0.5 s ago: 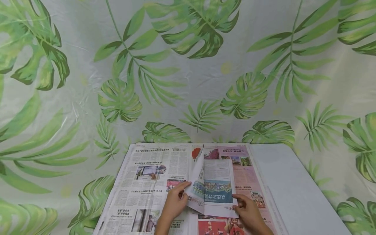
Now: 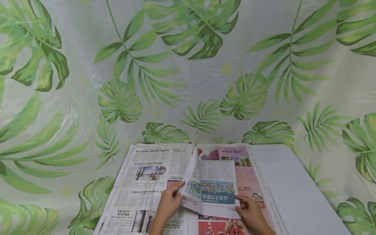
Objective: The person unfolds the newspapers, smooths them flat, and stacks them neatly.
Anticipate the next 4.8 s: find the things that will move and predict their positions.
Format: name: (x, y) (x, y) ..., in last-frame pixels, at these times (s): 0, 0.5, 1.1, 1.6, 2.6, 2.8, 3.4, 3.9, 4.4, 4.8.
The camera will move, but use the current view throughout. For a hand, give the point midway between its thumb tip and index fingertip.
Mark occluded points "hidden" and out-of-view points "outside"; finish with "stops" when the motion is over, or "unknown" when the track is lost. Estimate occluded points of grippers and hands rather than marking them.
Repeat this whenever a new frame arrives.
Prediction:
left hand: (185, 186) (179, 185) (174, 186) (171, 188) (166, 197) (166, 200) (167, 202) (170, 203) stops
right hand: (237, 201) (239, 202) (241, 202) (243, 202) (246, 203) stops

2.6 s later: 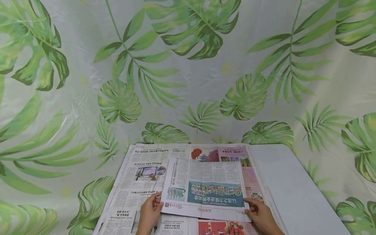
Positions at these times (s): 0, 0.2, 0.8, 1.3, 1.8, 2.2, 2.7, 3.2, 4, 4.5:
left hand: (166, 197) (166, 200) (166, 202) (170, 204) (172, 206) (170, 205) (171, 203) (171, 205) (173, 201) (171, 198)

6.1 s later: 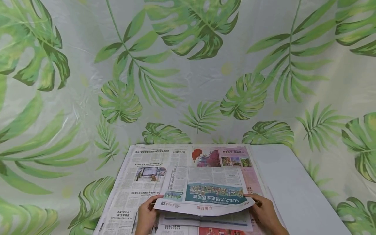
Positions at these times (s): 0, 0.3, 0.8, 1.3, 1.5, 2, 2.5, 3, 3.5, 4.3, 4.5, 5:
newspaper with red masthead: (206, 195) (205, 195) (205, 197) (204, 199) (204, 200) (204, 201) (203, 202) (203, 200) (203, 198) (203, 194) stops
left hand: (165, 198) (163, 198) (162, 195) (160, 193) (159, 192) (158, 190) (160, 183) (161, 176) (163, 180) (166, 178) stops
right hand: (250, 197) (251, 197) (251, 198) (249, 195) (250, 195) (252, 192) (250, 189) (245, 187) (242, 181) stops

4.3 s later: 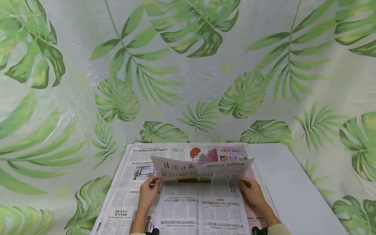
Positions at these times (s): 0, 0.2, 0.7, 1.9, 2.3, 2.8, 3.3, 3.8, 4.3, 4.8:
newspaper with red masthead: (201, 193) (201, 192) (201, 190) (201, 184) (201, 184) (202, 184) stops

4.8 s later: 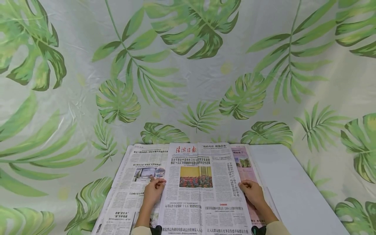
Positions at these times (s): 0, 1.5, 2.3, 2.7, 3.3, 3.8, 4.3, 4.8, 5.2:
left hand: (168, 181) (168, 185) (188, 190) (198, 191) (214, 194) (227, 197) (233, 200) stops
right hand: (241, 182) (242, 200) (241, 204) (240, 203) (238, 200) (236, 201) (235, 203) (231, 204) (230, 206)

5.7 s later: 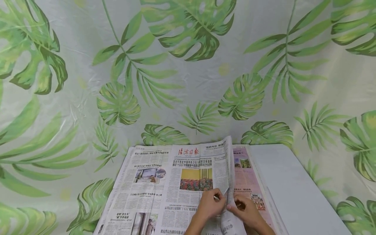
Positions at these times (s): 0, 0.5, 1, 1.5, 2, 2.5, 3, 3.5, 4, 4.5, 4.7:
left hand: (225, 198) (220, 194) (217, 189) (215, 190) (208, 189) (202, 186) (197, 186) (191, 186) (184, 187) (176, 188) (173, 188)
right hand: (231, 202) (235, 194) (234, 196) (235, 198) (236, 198) (238, 198) (238, 198) (239, 198) (242, 199) (246, 200) (247, 200)

